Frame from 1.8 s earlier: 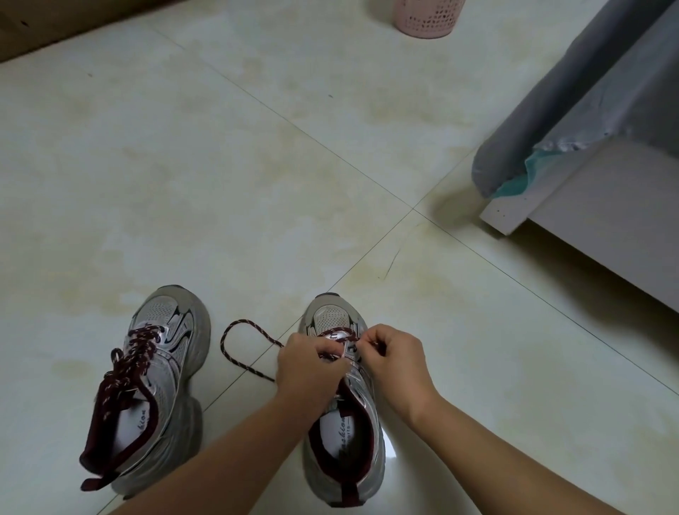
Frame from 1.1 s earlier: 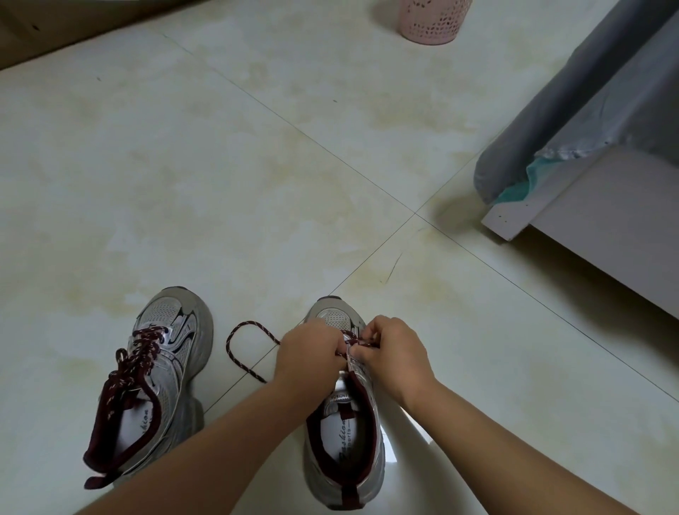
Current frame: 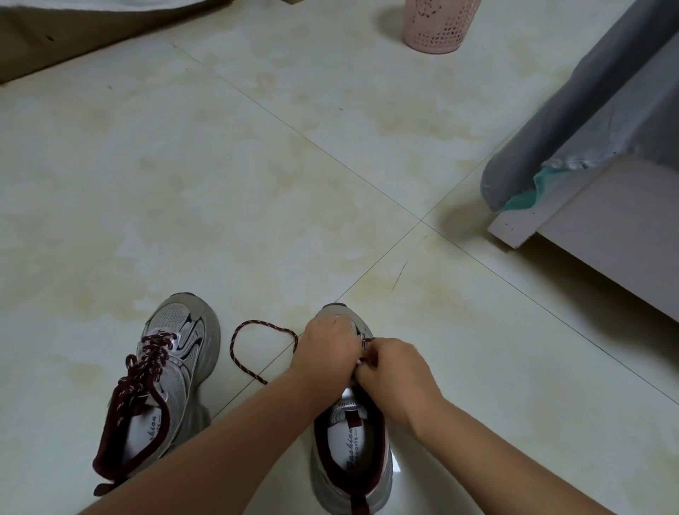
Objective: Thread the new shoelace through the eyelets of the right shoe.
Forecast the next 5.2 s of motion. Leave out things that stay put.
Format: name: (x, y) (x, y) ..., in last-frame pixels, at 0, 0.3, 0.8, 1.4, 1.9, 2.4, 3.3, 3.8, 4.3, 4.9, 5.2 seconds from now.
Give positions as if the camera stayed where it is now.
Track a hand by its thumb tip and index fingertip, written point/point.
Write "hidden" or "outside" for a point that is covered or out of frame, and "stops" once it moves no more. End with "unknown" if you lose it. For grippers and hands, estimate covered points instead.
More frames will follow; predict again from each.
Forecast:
gray sneaker with maroon lining: (349, 407) (340, 409) (341, 405) (341, 407) (342, 407) (334, 414) (325, 412) stops
maroon speckled shoelace: (364, 342) (350, 345) (340, 354) (343, 352) (346, 358) (331, 361) (326, 350) (308, 357) (315, 358) (326, 344) (320, 341)
left hand: (332, 387)/(333, 370) (333, 349)/(323, 359) (330, 382)/(303, 379) (370, 285)/(365, 311) (334, 380)/(307, 395) (316, 353)/(315, 377) (262, 268)/(270, 293) (252, 287)/(238, 258) (291, 354)/(292, 353) (300, 360)/(302, 363) (317, 364)/(307, 359)
right hand: (358, 360)/(362, 364) (377, 382)/(377, 356) (374, 380)/(378, 356) (356, 380)/(364, 349) (409, 336)/(407, 335) (369, 375)/(358, 370) (336, 280)/(355, 259) (323, 341)/(288, 357) (318, 328)/(312, 338) (320, 372)/(306, 372) (324, 363)/(312, 365)

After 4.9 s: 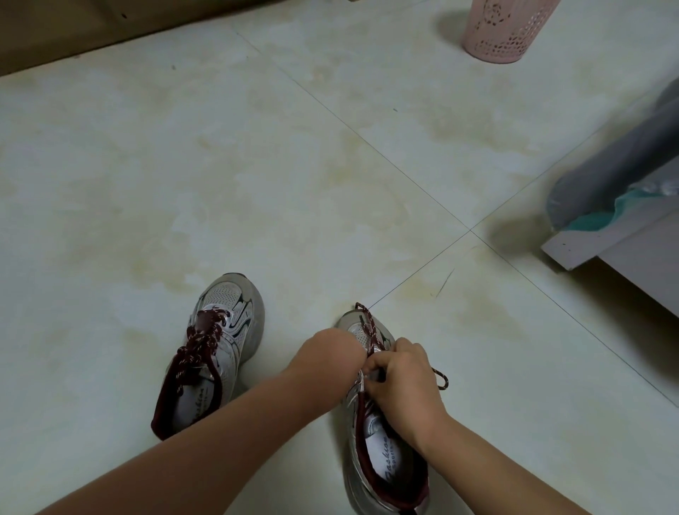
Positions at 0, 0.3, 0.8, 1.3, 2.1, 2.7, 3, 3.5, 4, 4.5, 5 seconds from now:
gray sneaker with maroon lining: (373, 412) (371, 410) (374, 405) (373, 402) (375, 425) (377, 402) (377, 402) (384, 408) (382, 405) (375, 401) (371, 397)
maroon speckled shoelace: (373, 342) (369, 338) (372, 344) (382, 350) (436, 313) (385, 350) (373, 353) (372, 352) (383, 352) (393, 350) (375, 346)
left hand: (347, 355)/(346, 357) (366, 361)/(355, 355) (363, 372)/(341, 360) (363, 369)/(361, 319) (421, 377)/(414, 373) (305, 243)/(317, 276) (249, 283)/(253, 296) (386, 375)/(390, 363) (377, 375)/(377, 372) (377, 344)/(368, 357) (346, 366)/(333, 357)
right hand: (367, 369)/(353, 367) (372, 360)/(358, 360) (409, 296)/(419, 302) (396, 357)/(414, 352) (509, 228)/(483, 242) (466, 304)/(454, 307) (411, 362)/(398, 364) (396, 364)/(385, 364) (391, 367)/(389, 368) (388, 398)/(403, 388) (395, 392)/(401, 375)

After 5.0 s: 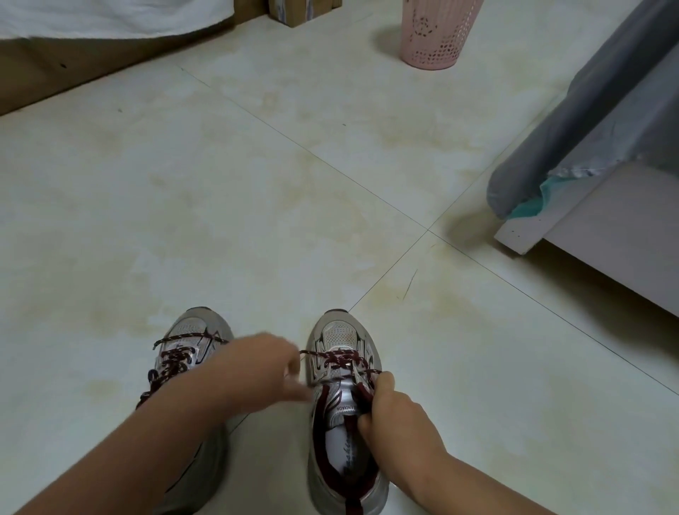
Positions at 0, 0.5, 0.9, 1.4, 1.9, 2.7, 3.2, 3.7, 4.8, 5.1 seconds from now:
gray sneaker with maroon lining: (344, 410) (338, 412) (337, 409) (337, 409) (337, 409) (329, 414) (329, 416) (331, 418) (335, 411) (336, 412)
left hand: (312, 384)/(300, 377) (342, 273)/(341, 307) (296, 315)/(312, 287) (343, 329)/(342, 341) (274, 312)/(264, 319) (296, 368)/(297, 378) (305, 357)/(305, 360) (312, 370)/(314, 374) (315, 385)/(312, 372) (309, 385)/(302, 379)
right hand: (366, 401)/(373, 383) (364, 403)/(368, 392) (386, 312)/(379, 328) (335, 350)/(334, 312) (386, 304)/(377, 325) (324, 382)/(315, 372) (321, 383)/(311, 372) (323, 381)/(313, 374) (381, 226)/(379, 243) (382, 367)/(399, 379)

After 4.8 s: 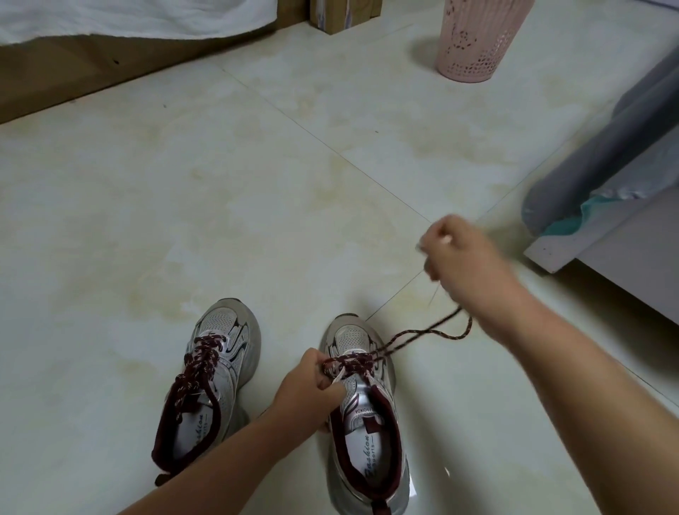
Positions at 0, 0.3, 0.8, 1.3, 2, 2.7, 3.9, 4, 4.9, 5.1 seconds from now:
gray sneaker with maroon lining: (361, 410) (362, 411) (385, 415) (384, 413) (384, 413) (383, 420) (365, 425) (360, 431) (362, 440) (362, 440)
maroon speckled shoelace: (361, 360) (359, 363) (385, 337) (381, 361) (378, 361) (375, 364) (376, 383) (370, 390) (355, 399) (356, 389)
left hand: (340, 383)/(337, 370) (334, 383)/(328, 377) (383, 384)/(381, 375) (381, 299)/(390, 319) (373, 362)/(358, 387) (387, 402)/(386, 386) (364, 365)/(365, 376) (361, 357)/(360, 380) (368, 329)/(375, 336) (325, 410)/(336, 393)
right hand: (422, 234)/(419, 250) (412, 371)/(428, 385) (417, 278)/(395, 286) (451, 289)/(440, 292) (408, 372)/(406, 388) (394, 394)/(394, 388) (403, 421)/(403, 422) (408, 424)/(404, 425) (416, 342)/(413, 368) (438, 356)/(433, 370)

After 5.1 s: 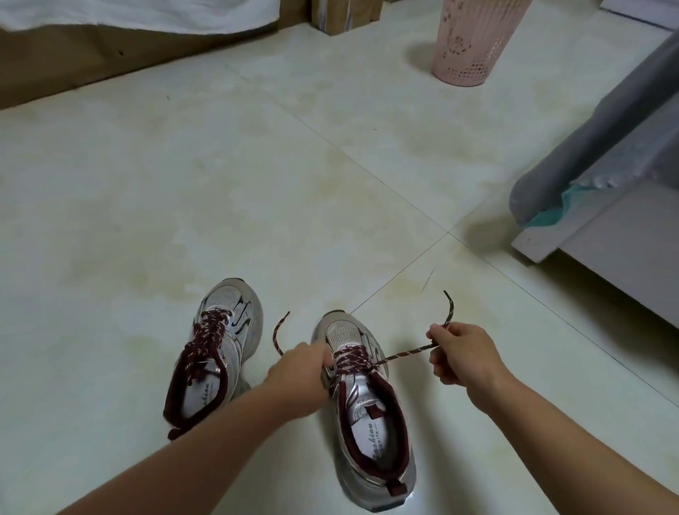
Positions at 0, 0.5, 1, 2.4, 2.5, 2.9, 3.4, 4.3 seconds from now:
gray sneaker with maroon lining: (362, 404) (362, 404) (362, 404) (345, 403) (348, 404) (349, 407) (349, 408) (341, 400)
maroon speckled shoelace: (354, 360) (354, 352) (340, 350) (338, 355) (338, 356) (338, 358) (340, 359) (331, 350)
left hand: (325, 379)/(336, 364) (349, 315)/(353, 312) (287, 314)/(296, 314) (314, 365)/(317, 371) (318, 366)/(320, 371) (321, 380)/(323, 383) (336, 373)/(331, 382) (327, 380)/(282, 336)
right hand: (431, 329)/(426, 342) (311, 379)/(326, 384) (375, 335)/(353, 349) (329, 386)/(327, 388) (336, 392)/(332, 393) (335, 394)/(329, 390) (345, 388)/(332, 390) (358, 320)/(363, 322)

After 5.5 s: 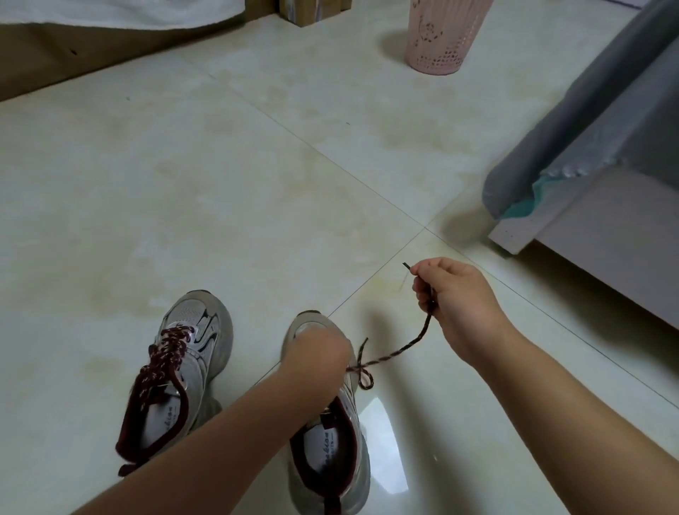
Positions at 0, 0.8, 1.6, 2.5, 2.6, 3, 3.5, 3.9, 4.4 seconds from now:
gray sneaker with maroon lining: (330, 414) (338, 401) (334, 407) (332, 416) (332, 416) (326, 418) (328, 416) (324, 417) (321, 416)
maroon speckled shoelace: (363, 366) (349, 362) (326, 362) (324, 364) (323, 364) (318, 366) (324, 365) (323, 365) (322, 370)
left hand: (335, 354)/(331, 369) (331, 327)/(335, 323) (259, 269)/(273, 293) (336, 400)/(335, 392) (337, 400)/(337, 393) (331, 399)/(334, 391) (329, 393)/(332, 403) (324, 387)/(320, 399) (316, 384)/(305, 400)
right hand: (418, 274)/(410, 277) (428, 258)/(413, 242) (398, 297)/(393, 285) (349, 369)/(341, 373) (349, 370)/(346, 379) (338, 374)/(338, 369) (344, 407)/(347, 409) (330, 393)/(343, 389) (348, 411)/(349, 415)

